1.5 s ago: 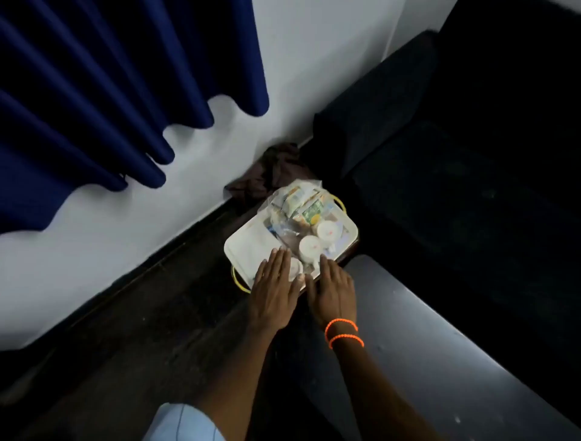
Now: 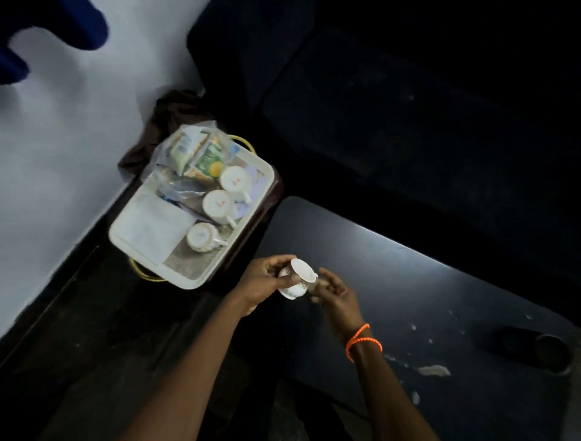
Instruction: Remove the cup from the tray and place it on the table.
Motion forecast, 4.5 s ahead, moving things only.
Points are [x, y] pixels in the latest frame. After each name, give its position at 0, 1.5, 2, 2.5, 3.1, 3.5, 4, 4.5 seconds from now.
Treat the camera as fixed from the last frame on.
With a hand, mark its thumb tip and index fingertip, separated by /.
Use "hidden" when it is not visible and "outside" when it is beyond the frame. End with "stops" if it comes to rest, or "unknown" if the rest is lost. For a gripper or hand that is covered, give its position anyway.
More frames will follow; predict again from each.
white patterned cup: [298, 277] [385, 325] stops
white patterned cup: [203, 237] [207, 236] [201, 243] [284, 271] [350, 303] [355, 308] stops
left hand: [298, 280]/[296, 261] [198, 225]/[199, 224] [197, 229]/[200, 236] [299, 285]/[283, 262] [357, 317]/[349, 288] [361, 327]/[347, 288] [224, 230]/[220, 221] [201, 193]/[206, 202]
right hand: [308, 290]/[315, 273] [237, 269]/[246, 255] [210, 256]/[212, 236] [299, 243]/[286, 261] [370, 267]/[358, 296] [384, 269]/[366, 292] [297, 230]/[306, 259] [221, 224]/[228, 206]

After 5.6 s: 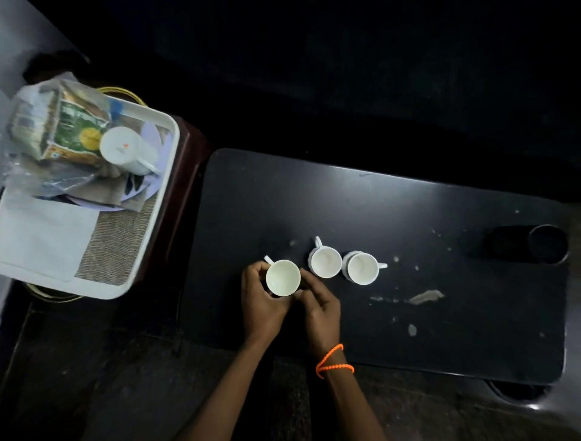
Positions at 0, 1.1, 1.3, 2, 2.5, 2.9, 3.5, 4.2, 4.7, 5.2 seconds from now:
plain white cup: [282, 277] [308, 282] [308, 282] [308, 282] [308, 282] [308, 282] [312, 284] [311, 290] [310, 310] [308, 320]
plain white cup: [127, 150] [127, 150] [127, 150] [123, 154] [226, 226] [333, 313] [346, 294] [345, 286] stops
left hand: [300, 293]/[273, 271] [283, 298]/[265, 277] [179, 223]/[171, 219] [75, 144]/[112, 154] [210, 228]/[206, 210] [313, 292]/[329, 288] [301, 292]/[301, 266] [305, 290]/[303, 270] [300, 304]/[304, 295] [307, 324]/[292, 311]
right hand: [298, 297]/[296, 273] [276, 349]/[269, 355] [225, 323]/[226, 332] [139, 171]/[140, 151] [228, 237]/[256, 205] [305, 320]/[342, 298] [322, 291]/[356, 286] [322, 306]/[324, 302] [336, 318]/[316, 319] [319, 326]/[297, 326]

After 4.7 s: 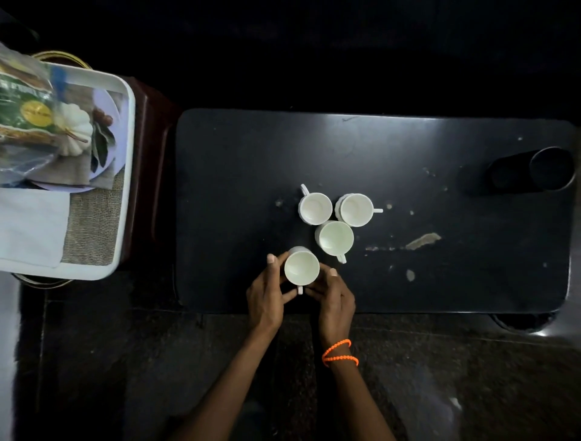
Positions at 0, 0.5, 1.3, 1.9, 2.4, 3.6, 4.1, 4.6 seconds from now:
white patterned cup: [355, 209] [355, 209] [355, 209] [355, 209] [355, 209] [378, 204] [378, 209] [376, 211]
plain white cup: [335, 238] [335, 238] [343, 238] [367, 280] [373, 275] [380, 275] stops
left hand: [292, 263]/[296, 253] [302, 282]/[287, 271] [319, 209]/[327, 214] [359, 264]/[362, 264] [358, 255]/[366, 260] [394, 156]/[377, 190] [364, 181]/[357, 199] [347, 174]/[350, 200]
right hand: [327, 272]/[309, 275] [309, 281]/[286, 283] [373, 230]/[350, 242] [394, 281]/[371, 279] [400, 269]/[375, 271] [407, 190]/[374, 198] [415, 187]/[389, 192] [427, 192]/[407, 194]

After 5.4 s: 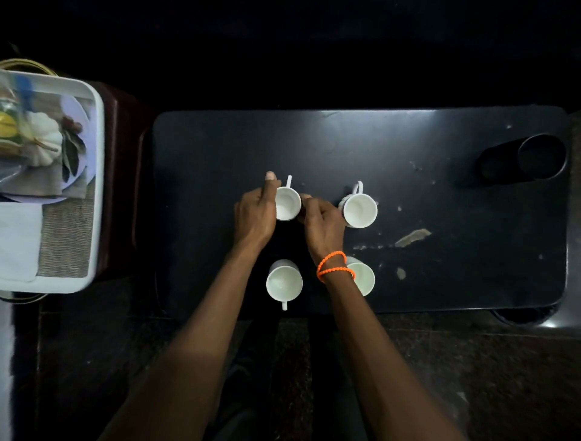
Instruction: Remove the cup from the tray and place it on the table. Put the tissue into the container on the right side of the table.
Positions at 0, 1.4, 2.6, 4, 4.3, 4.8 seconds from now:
white tissue: [20, 241] [20, 241] outside [352, 172] [465, 186] outside
black cylindrical container: [526, 159] [526, 159] [526, 159] [526, 159] [526, 159] [537, 154]
left hand: [271, 173]/[284, 189] [303, 294]/[285, 256] [3, 245]/outside [341, 184]/[332, 171] [441, 196]/[432, 190] [569, 173]/[562, 166]
right hand: [307, 201]/[297, 213] [336, 286]/[359, 259] [26, 234]/[33, 205] [371, 192]/[376, 180] [486, 208]/[496, 204] outside

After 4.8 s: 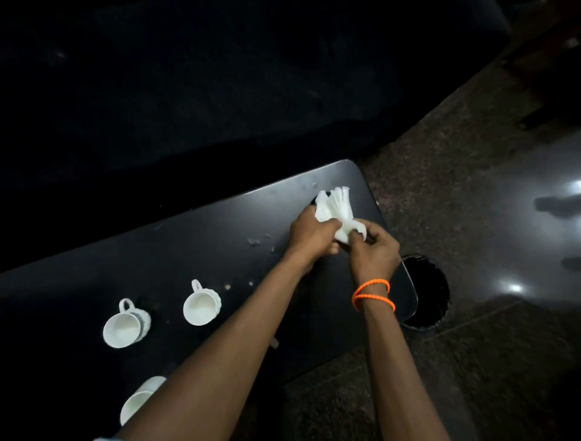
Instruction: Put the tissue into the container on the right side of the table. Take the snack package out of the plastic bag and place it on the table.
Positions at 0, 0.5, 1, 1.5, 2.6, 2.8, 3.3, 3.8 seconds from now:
white tissue: [339, 214] [334, 204] [333, 207] [318, 250] [285, 324] stops
black cylindrical container: [323, 210] [325, 205] [324, 211] [309, 250] [281, 316] [275, 313] stops
left hand: [334, 224]/[333, 218] [309, 199]/[315, 218] [299, 184]/[319, 199] [284, 227]/[310, 232] [246, 300]/[272, 301] [233, 294]/[259, 288] [123, 280]/[131, 276] outside
right hand: [355, 235]/[352, 222] [345, 196]/[351, 199] [373, 192]/[342, 207] [361, 237]/[327, 247] [332, 313]/[300, 315] [324, 294]/[309, 300] [139, 256]/[167, 247] outside

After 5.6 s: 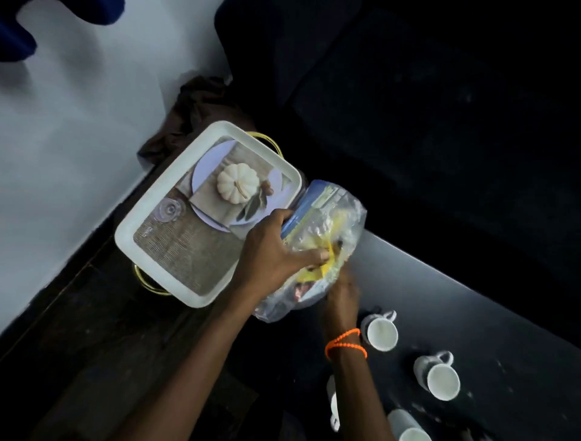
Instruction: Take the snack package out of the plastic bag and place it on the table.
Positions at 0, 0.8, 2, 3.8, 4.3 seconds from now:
clear plastic zip bag: [313, 247] [322, 288] [328, 301] [337, 297] [295, 284]
yellow snack packet: [320, 250] [338, 301] [310, 283] [374, 284] [374, 284]
left hand: [328, 256]/[296, 220] [326, 281]/[331, 275] [293, 269]/[299, 259] [301, 280]/[311, 255] [266, 281]/[275, 251]
right hand: [333, 258]/[317, 258] [365, 306]/[365, 302] [321, 276]/[327, 266] unknown

